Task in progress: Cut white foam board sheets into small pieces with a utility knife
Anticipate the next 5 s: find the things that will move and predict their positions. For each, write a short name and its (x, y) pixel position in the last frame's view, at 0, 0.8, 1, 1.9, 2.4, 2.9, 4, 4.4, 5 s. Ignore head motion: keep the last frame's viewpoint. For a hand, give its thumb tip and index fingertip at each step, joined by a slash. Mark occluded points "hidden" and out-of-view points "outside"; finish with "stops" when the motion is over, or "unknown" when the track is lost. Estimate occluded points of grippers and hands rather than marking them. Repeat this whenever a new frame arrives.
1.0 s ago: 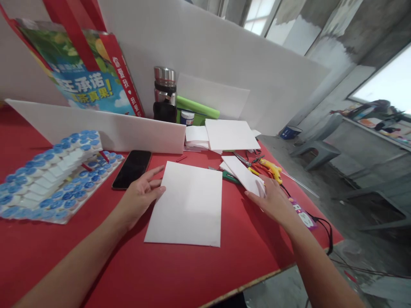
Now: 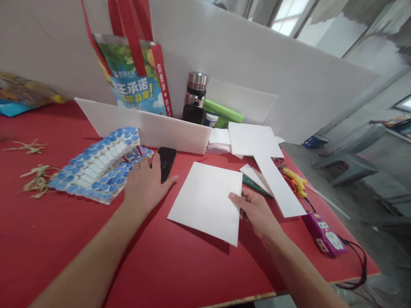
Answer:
square white foam board: (209, 201) (166, 199) hidden hidden hidden (196, 213) (214, 236) (215, 233) (212, 241)
black smartphone: (163, 164) (189, 178) (190, 178) (203, 187) (204, 186) (202, 178) (166, 163) (165, 162) (168, 160)
left hand: (176, 174)/(160, 155) (193, 180)/(178, 149) (201, 186)/(187, 149) (211, 201)/(203, 163) (210, 199)/(203, 163) (203, 192)/(198, 160) (236, 298)/(229, 238) (242, 283)/(226, 240) (244, 291)/(222, 258)
right hand: (229, 193)/(229, 197) (192, 194)/(198, 181) unknown

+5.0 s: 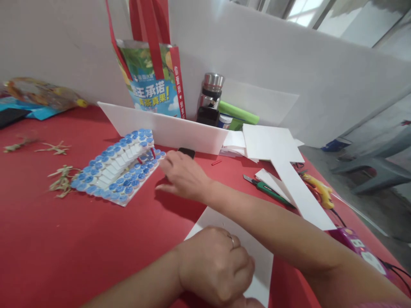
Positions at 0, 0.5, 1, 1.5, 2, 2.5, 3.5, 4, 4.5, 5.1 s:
square white foam board: (231, 252) (217, 245) (234, 265) (234, 238) (232, 214) (225, 212) (242, 197) (220, 206) (233, 215) (230, 209)
long white foam board rectangle: (301, 194) (301, 194) (301, 194) (301, 194) (301, 194) (301, 194) (301, 194) (295, 184) (303, 186) (238, 204)
left hand: outside/(243, 274) (253, 285)/(234, 279) (245, 242)/(233, 229) (222, 208)/(223, 190) (211, 186)/(206, 174) (200, 177)/(199, 165) (197, 166)/(197, 154) (235, 229)/(227, 196) (226, 203)/(219, 178) (222, 211)/(218, 189)
right hand: (156, 189)/(162, 169) (110, 197)/(110, 192) (202, 182)/(202, 177) outside/(258, 232) (242, 221)/(250, 193) (264, 168)/(249, 175) (273, 194)/(273, 192) (291, 199)/(301, 192) (301, 199)/(319, 188) (235, 217)/(249, 197)

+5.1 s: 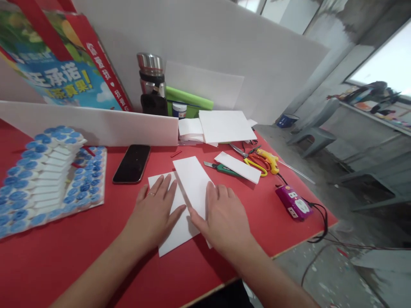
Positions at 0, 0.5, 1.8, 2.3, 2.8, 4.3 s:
long white foam board rectangle: (198, 193) (195, 197) (193, 191) (206, 188) (194, 203) (196, 201)
left hand: (182, 204)/(178, 183) (192, 195)/(190, 178) (168, 170)/(171, 157) (163, 169)/(158, 150) (203, 205)/(192, 178) (202, 210)/(198, 179)
right hand: (191, 207)/(207, 184) (186, 211)/(204, 189) (193, 231)/(200, 193) (218, 204)/(212, 196) (218, 193)/(216, 182) (218, 214)/(208, 179)

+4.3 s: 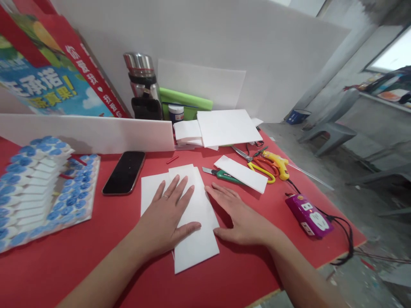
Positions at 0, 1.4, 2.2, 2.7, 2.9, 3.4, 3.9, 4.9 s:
green utility knife: (225, 176) (225, 176) (225, 176) (225, 176) (226, 175) (227, 171) (214, 182) (211, 191)
left hand: (199, 225)/(195, 188) (201, 223)/(195, 188) (198, 201)/(195, 189) (201, 201)/(196, 190) (200, 196)/(194, 193) (196, 191)/(195, 181) (196, 192)/(194, 178) (196, 192)/(195, 177)
right hand: (216, 230)/(206, 189) (218, 230)/(206, 190) (197, 276)/(207, 205) (228, 191)/(224, 179) (239, 183)/(231, 176) (234, 178)/(232, 176) (209, 178)/(206, 166) (205, 191)/(203, 186)

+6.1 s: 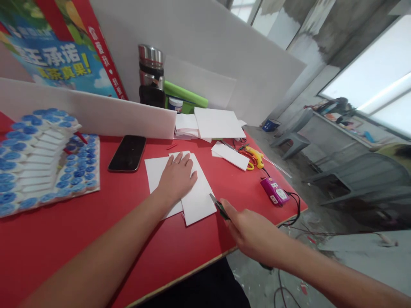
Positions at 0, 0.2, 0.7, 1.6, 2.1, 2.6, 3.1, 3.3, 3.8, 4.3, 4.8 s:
square white foam board: (175, 182) (175, 182) (175, 182) (175, 182) (175, 182) (175, 182) (175, 182) (175, 182) (172, 176) (170, 170) (171, 172)
long white foam board rectangle: (193, 187) (193, 187) (193, 187) (193, 187) (193, 187) (193, 187) (192, 185) (199, 186) (200, 177) (228, 163) (225, 162)
green utility knife: (232, 222) (238, 227) (234, 168) (232, 162) stops
thin white foam strip: hidden (205, 174) (205, 174) (211, 172) (255, 245) hidden hidden hidden hidden hidden hidden
left hand: (194, 172)/(193, 162) (195, 171)/(192, 162) (193, 172)/(191, 161) (195, 172)/(192, 162) (194, 172)/(192, 162) (189, 160)/(186, 150) (166, 147)/(164, 139) (151, 154)/(147, 149) unknown
right hand: (232, 224)/(222, 200) (237, 233)/(225, 206) (233, 175)/(228, 158) (208, 174)/(210, 165) (277, 239)/(264, 237) (211, 183)/(211, 181) (206, 192)/(203, 173) (217, 188)/(213, 173) (200, 193)/(205, 167) (229, 154)/(230, 148) (195, 160)/(193, 157)

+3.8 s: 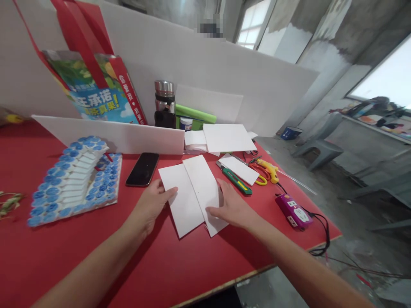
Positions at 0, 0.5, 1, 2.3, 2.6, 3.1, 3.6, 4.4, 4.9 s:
long white foam board rectangle: (207, 192) (236, 178) (232, 178) (216, 171) (220, 176) stops
short white foam board piece: (240, 169) (240, 169) (240, 169) (240, 169) (237, 164) (225, 170) (174, 191) (192, 196) (198, 194)
right hand: (207, 209)/(213, 181) (236, 169)/(238, 162) (201, 176)/(201, 172) (221, 189)/(225, 177) (241, 175)/(245, 166) (231, 188)/(228, 176) (195, 203)/(194, 193) (212, 200)/(207, 200) (218, 202)/(202, 188)

